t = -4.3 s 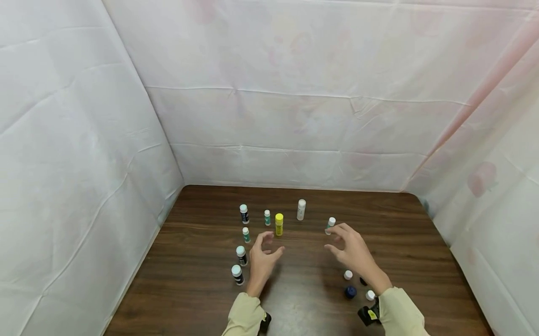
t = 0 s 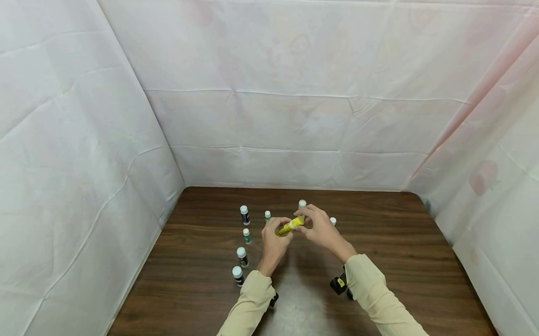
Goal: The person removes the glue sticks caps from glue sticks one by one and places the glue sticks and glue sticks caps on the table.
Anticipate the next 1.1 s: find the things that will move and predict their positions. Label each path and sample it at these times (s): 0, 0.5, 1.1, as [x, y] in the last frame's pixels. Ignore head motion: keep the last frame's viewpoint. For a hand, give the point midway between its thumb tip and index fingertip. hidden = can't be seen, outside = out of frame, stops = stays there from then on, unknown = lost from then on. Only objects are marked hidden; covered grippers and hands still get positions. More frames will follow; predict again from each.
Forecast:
yellow cap: [299, 220] [303, 226] [306, 231]
right hand: [294, 223] [299, 229] [302, 236]

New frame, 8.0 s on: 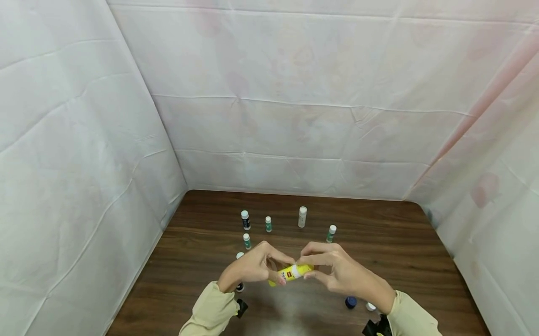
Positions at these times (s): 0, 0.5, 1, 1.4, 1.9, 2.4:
yellow glue stick: [286, 275] [280, 264] [279, 252] [275, 243] [272, 236] [269, 234]
yellow cap: [305, 269] [322, 252] [330, 250] [337, 249] [344, 247] [350, 246]
left hand: [292, 278] [282, 267] [281, 256] [277, 245] [273, 238] [270, 236]
right hand: [301, 275] [316, 259] [324, 257] [332, 256] [339, 251] [346, 250]

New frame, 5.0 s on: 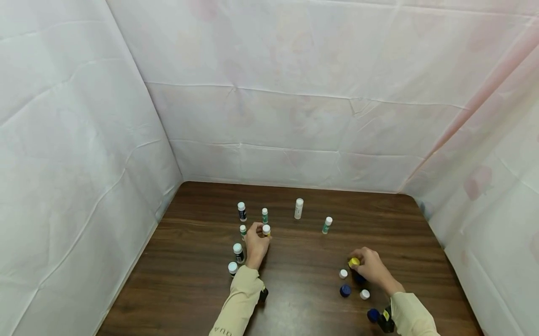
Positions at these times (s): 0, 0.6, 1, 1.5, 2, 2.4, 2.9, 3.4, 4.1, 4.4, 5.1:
left hand: [267, 234] [269, 231] [274, 227] [289, 228] [299, 228] [307, 227] [313, 226] [318, 226] [324, 227] stops
right hand: [351, 265] [356, 261] [361, 259] [361, 249] [354, 239] [349, 234] [341, 228] [337, 225] [331, 221] stops

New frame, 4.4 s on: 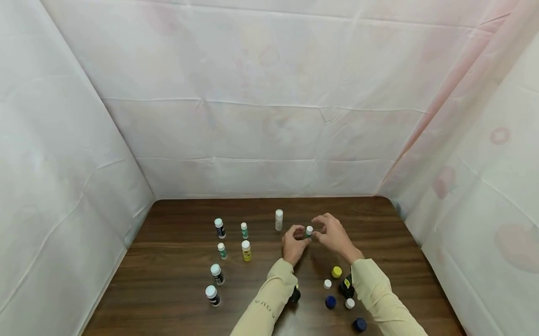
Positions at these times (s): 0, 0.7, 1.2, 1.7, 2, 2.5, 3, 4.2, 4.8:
small green glue stick: [308, 235] [307, 235] [305, 231] [302, 231] [301, 230] [300, 229] [299, 233] [291, 245] [271, 248]
small white cap: [309, 230] [308, 228] [308, 226] [308, 226] [309, 226] [309, 226] [308, 230] [310, 240] [317, 241]
left hand: [307, 235] [308, 236] [307, 232] [303, 231] [304, 231] [303, 231] [303, 234] [294, 247] [273, 249]
right hand: [311, 230] [311, 228] [310, 225] [307, 225] [305, 227] [305, 228] [306, 233] [307, 245] [314, 247]

